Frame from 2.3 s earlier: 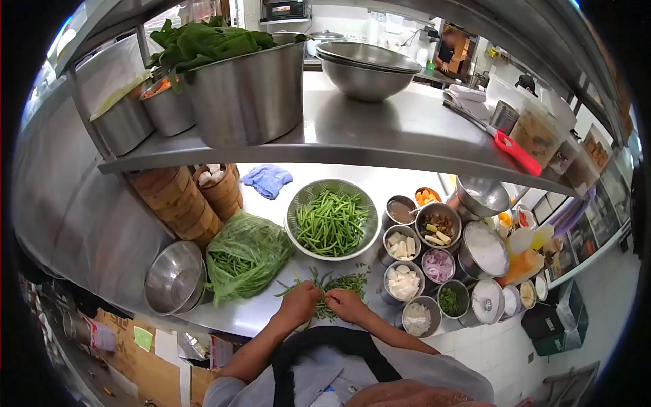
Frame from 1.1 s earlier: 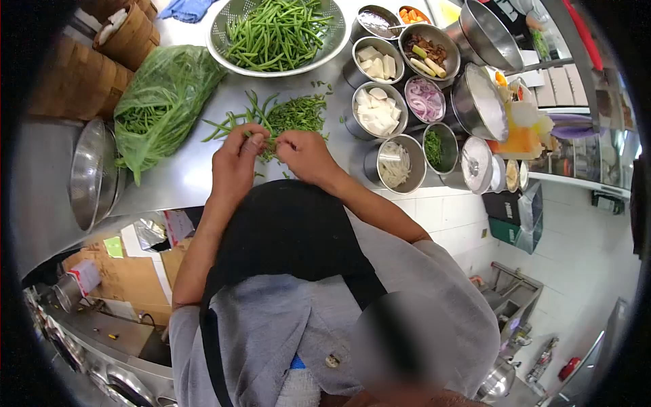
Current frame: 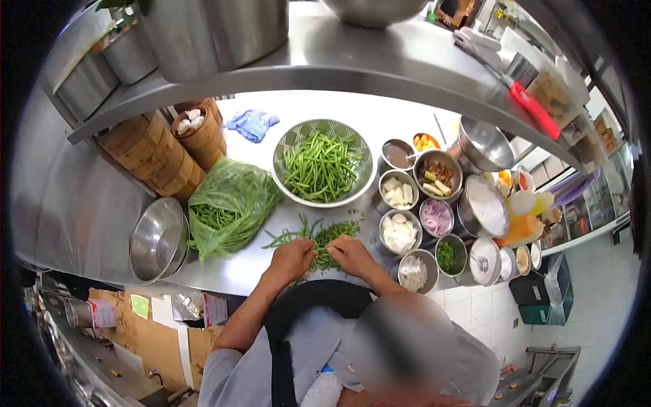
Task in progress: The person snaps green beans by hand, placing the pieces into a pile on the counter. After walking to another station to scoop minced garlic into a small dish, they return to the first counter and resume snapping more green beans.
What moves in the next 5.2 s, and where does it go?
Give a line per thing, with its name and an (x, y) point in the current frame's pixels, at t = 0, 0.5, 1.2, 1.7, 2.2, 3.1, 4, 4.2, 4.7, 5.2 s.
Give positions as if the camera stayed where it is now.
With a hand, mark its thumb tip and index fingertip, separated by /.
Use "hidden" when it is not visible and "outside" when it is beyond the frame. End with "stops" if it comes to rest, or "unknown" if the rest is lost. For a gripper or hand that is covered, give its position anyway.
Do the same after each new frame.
small handful of green beans: (318, 249) (318, 244) (299, 234) (309, 197) hidden hidden hidden hidden hidden hidden
single green bean: hidden hidden hidden hidden hidden (325, 256) (342, 283) (342, 308) (347, 344) (445, 370)
left hand: (316, 254)/(313, 250) (321, 251)/(314, 249) (308, 233)/(309, 237) (319, 197)/(314, 175) (304, 254)/(299, 241) (326, 254)/(325, 250) (339, 282)/(336, 279) (339, 309)/(336, 305) (350, 338)/(350, 341) (447, 372)/(448, 369)
right hand: (330, 250)/(328, 247) (340, 238)/(338, 236) (330, 248)/(326, 242) (332, 241)/(332, 227) (331, 261)/(326, 257) (327, 257)/(321, 246) (348, 288)/(342, 288) (352, 305)/(344, 306) (364, 348)/(357, 347) (438, 370)/(434, 370)

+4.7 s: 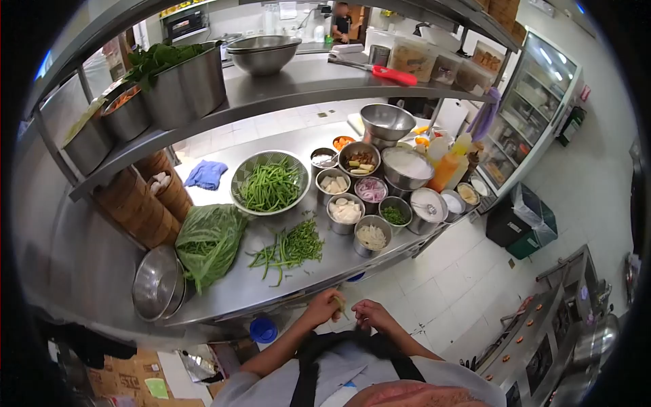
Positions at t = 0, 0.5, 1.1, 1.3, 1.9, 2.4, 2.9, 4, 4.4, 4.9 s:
single green bean: (342, 307) (445, 302) hidden hidden hidden hidden hidden hidden hidden hidden
left hand: (341, 300)/(342, 304) (445, 300)/(445, 298) (481, 220)/(476, 215) (515, 242)/(513, 240) (517, 202)/(514, 201) (501, 169)/(498, 168) (458, 118)/(453, 118) (371, 74)/(369, 76) (363, 64)/(360, 66) (362, 56)/(360, 57)
right hand: (359, 308)/(353, 310) (440, 307)/(437, 310) (497, 265)/(497, 270) (514, 244)/(514, 250) (545, 215)/(541, 214) (495, 197)/(495, 202) (473, 174)/(473, 176) (392, 96)/(392, 98) (378, 93)/(378, 95) (367, 72)/(367, 73)

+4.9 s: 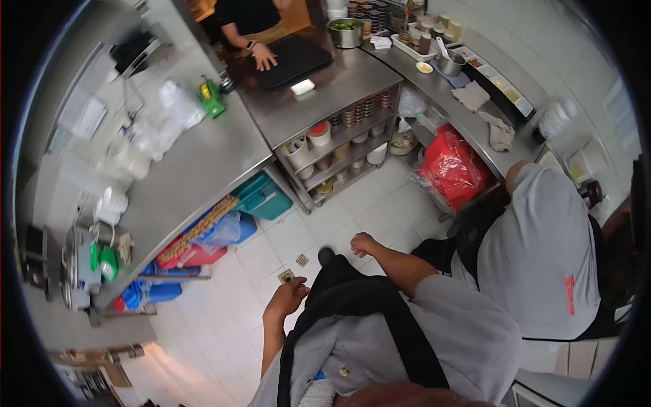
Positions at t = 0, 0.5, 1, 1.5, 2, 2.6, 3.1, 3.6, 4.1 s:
small white rectangular dish: (302, 88) (302, 88) (313, 85) (491, 99) (520, 104) (515, 93) (510, 84) (513, 85) (517, 95)
small white plastic spoon: hidden hidden (495, 71) (501, 70) (500, 73) (498, 77) (503, 62) (507, 54) (499, 70)
left hand: (308, 289)/(304, 281) (305, 140)/(308, 135) (306, 87)/(304, 87) (495, 77)/(496, 74) (501, 72)/(498, 73) (495, 74)/(493, 77) (499, 59)/(498, 62) (501, 55)/(502, 54) (495, 69)/(494, 71)
right hand: (350, 243)/(350, 246) (403, 180)/(402, 182) (392, 86)/(387, 87) (500, 96)/(492, 96) (529, 104)/(522, 101) (523, 90)/(518, 94) (517, 82)/(512, 85) (521, 85)/(514, 84) (524, 94)/(518, 94)

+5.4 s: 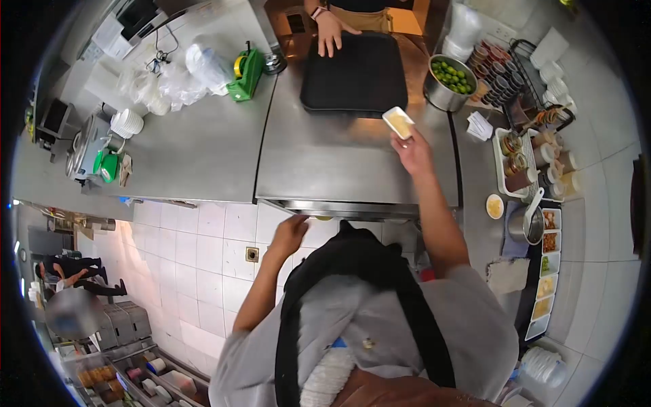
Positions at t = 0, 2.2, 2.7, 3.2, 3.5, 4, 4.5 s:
left hand: (307, 224)/(304, 215) outside outside outside outside outside outside
right hand: (413, 126)/(403, 123) outside outside outside outside outside outside

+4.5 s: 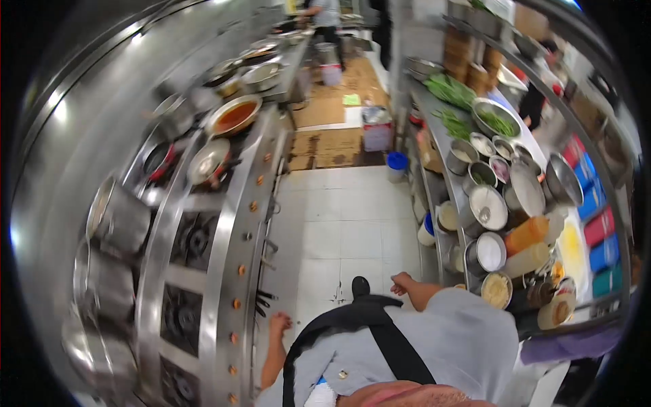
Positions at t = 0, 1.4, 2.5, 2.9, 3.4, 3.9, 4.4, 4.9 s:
small handful of green beans: hidden hidden (460, 101) (455, 105) (460, 90) (458, 109) (458, 104) (455, 88)
left hand: (286, 316)/(289, 318) (448, 108)/(449, 106) (460, 101)/(460, 104) (460, 97)/(461, 98) (460, 90)/(462, 91) (455, 108)/(456, 109) (458, 98)/(457, 101) (459, 84)/(458, 89)
right hand: (391, 281)/(392, 285) (429, 106)/(428, 109) (467, 116)/(464, 117) (455, 115)/(453, 116) (477, 117)/(475, 116) (460, 109)/(461, 113) (462, 110)/(460, 111) (462, 116)/(460, 117)

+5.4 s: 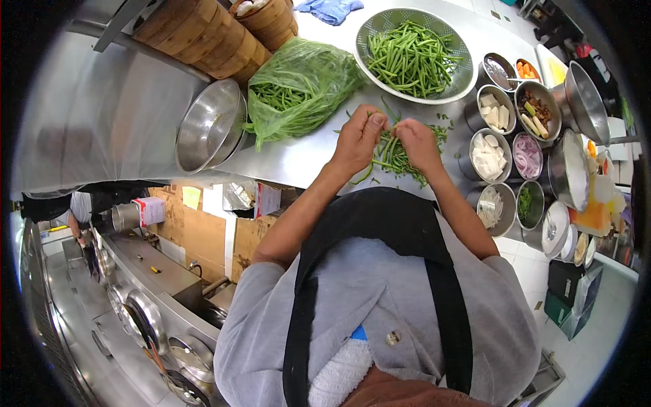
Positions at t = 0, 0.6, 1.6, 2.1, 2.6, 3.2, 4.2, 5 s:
small handful of green beans: (387, 127) (396, 128) (383, 136) (374, 137) (372, 125) (369, 110) (371, 116) (378, 128)
left hand: (376, 113)/(380, 119) (396, 136)/(385, 132) (378, 142)/(377, 134) (372, 143)/(367, 138) (380, 129)/(373, 133) (378, 114)/(369, 112) (385, 118)/(382, 124) (373, 132)/(371, 127)
right hand: (400, 129)/(396, 131) (409, 134)/(401, 127) (412, 134)/(402, 133) (408, 138)/(399, 129) (412, 129)/(404, 131) (416, 129)/(411, 134) (397, 142)/(390, 145) (412, 129)/(402, 131)

